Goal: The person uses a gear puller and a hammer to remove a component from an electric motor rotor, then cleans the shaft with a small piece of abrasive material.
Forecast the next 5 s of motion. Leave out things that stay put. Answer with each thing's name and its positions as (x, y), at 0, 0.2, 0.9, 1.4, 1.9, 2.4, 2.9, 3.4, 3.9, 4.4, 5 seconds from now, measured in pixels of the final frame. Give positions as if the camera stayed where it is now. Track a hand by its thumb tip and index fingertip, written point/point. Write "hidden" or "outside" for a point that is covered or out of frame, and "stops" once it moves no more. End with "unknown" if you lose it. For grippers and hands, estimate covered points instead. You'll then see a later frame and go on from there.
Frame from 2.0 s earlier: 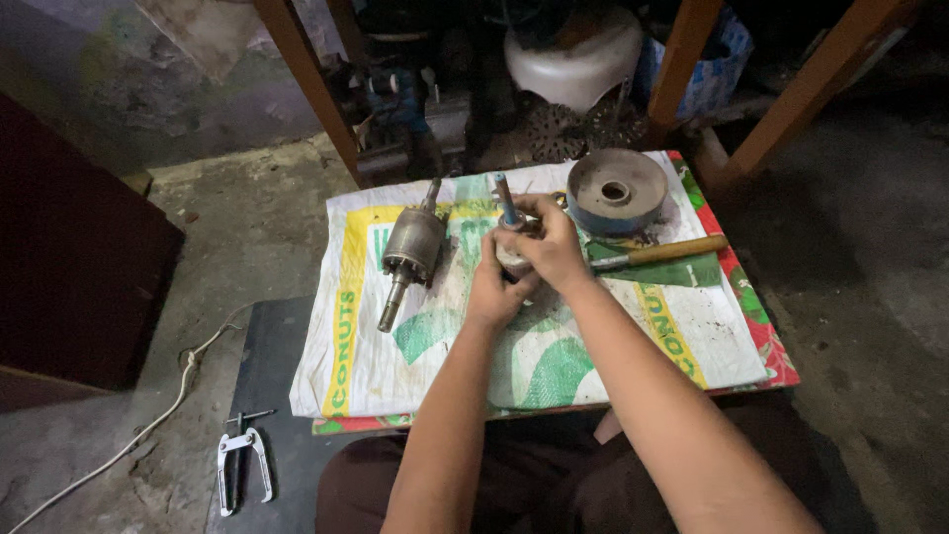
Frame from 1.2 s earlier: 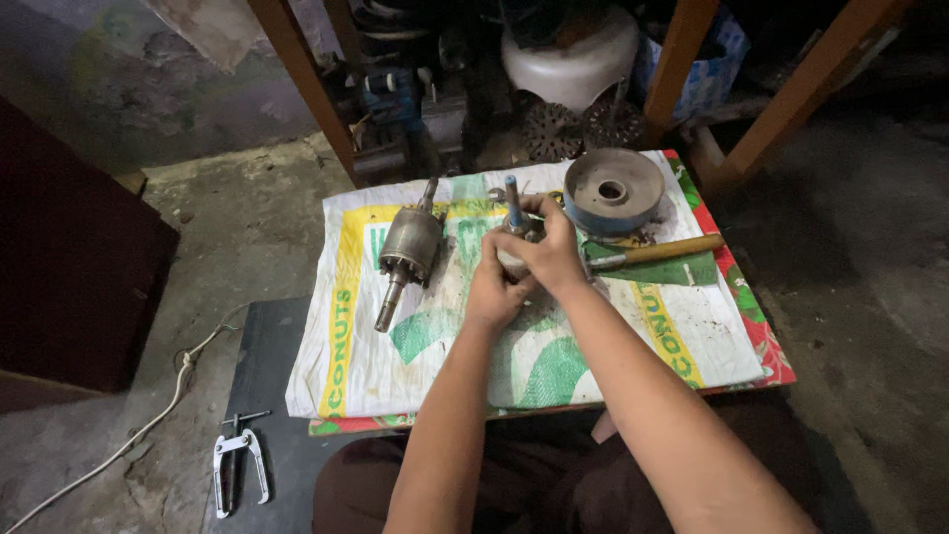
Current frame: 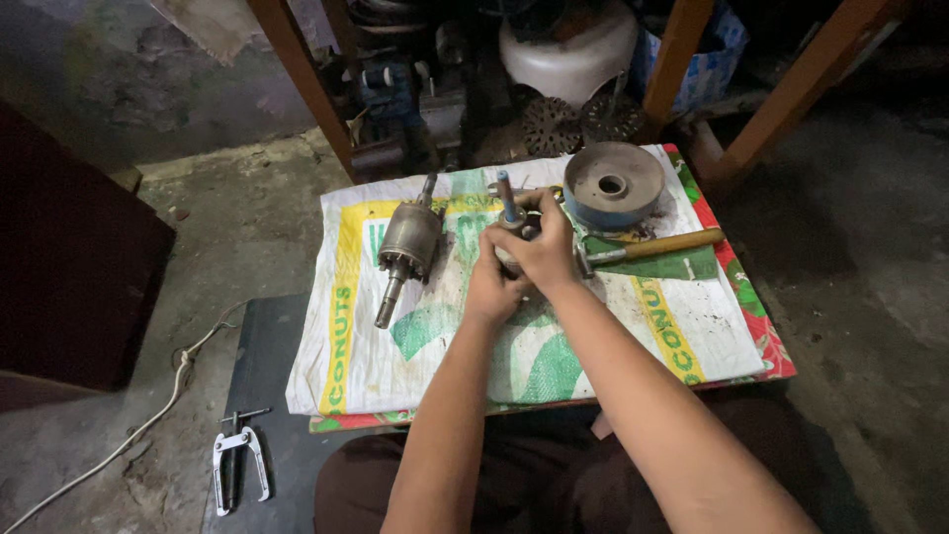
small motor rotor with blue-marked shaft: (512, 237) (510, 238) (511, 237) (517, 239) (504, 239) (500, 239) (502, 238) (508, 240) (511, 241) (504, 249) (499, 251)
right hand: (491, 232)/(519, 210) (492, 230)/(516, 208) (494, 232)/(513, 210) (494, 233)/(529, 213) (487, 238)/(511, 213) (480, 236)/(489, 210) (483, 236)/(500, 212) (495, 244)/(513, 217) (510, 245)/(530, 217) (541, 221)/(533, 202) (530, 221)/(533, 204)

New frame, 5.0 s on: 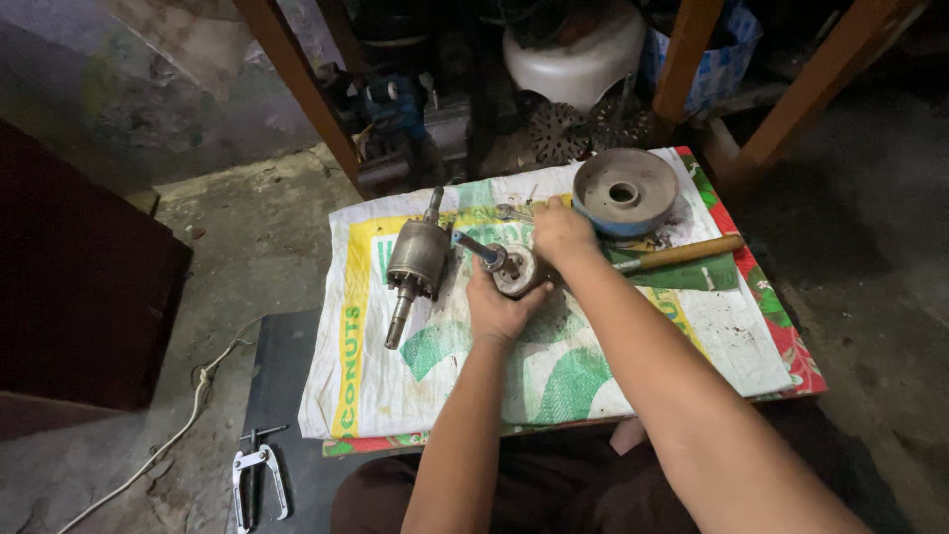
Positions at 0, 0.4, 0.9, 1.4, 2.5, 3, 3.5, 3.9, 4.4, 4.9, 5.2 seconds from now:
small motor rotor with blue-marked shaft: (506, 266) (506, 259) (505, 254) (500, 256) (504, 257) (519, 258) (522, 259) (524, 259) (524, 258) (492, 255) (516, 264)
steel open-end wrench: (529, 215) (544, 214) (580, 234) (537, 254) (591, 244) (595, 247) (599, 250) (590, 252) (596, 239) (565, 269) (565, 276)
left hand: (548, 285)/(499, 251) (550, 281)/(511, 254) (548, 279)/(507, 242) (546, 277)/(513, 245) (547, 274)/(500, 247) (540, 281)/(492, 253) (537, 287)/(493, 251) (545, 286)/(495, 255) (540, 277)/(502, 248) (507, 277)/(472, 252) (539, 292)/(505, 254)
right hand: (537, 230)/(540, 212) (527, 216)/(540, 209) (573, 225)/(565, 224) (543, 263)/(557, 259) (587, 251)/(583, 242) (590, 251)/(588, 238) (591, 246)/(591, 224) (585, 257)/(583, 234) (597, 243)/(596, 222) (564, 277)/(558, 258) (562, 275)/(557, 261)

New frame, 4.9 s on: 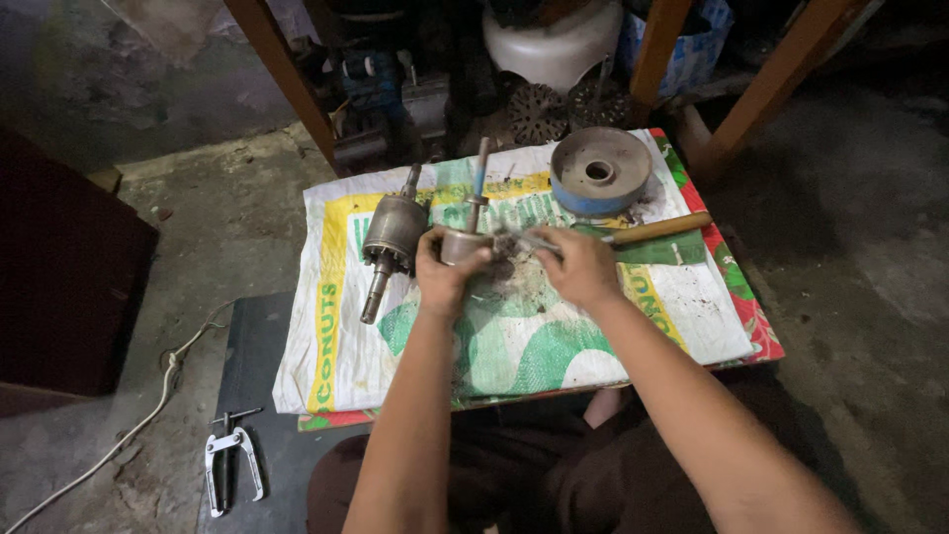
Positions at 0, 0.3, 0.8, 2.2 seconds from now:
small motor rotor with blue-marked shaft: (470, 234) (493, 242) (492, 232) (482, 218)
steel open-end wrench: (540, 243) (537, 247) (564, 223) (527, 195)
left hand: (484, 254)/(450, 232) (516, 269)/(482, 233) (523, 254)/(479, 226) (515, 237)/(471, 206)
right hand: (540, 255)/(534, 237) (537, 252)/(532, 239) (563, 232)/(555, 209) (538, 205)/(527, 184)

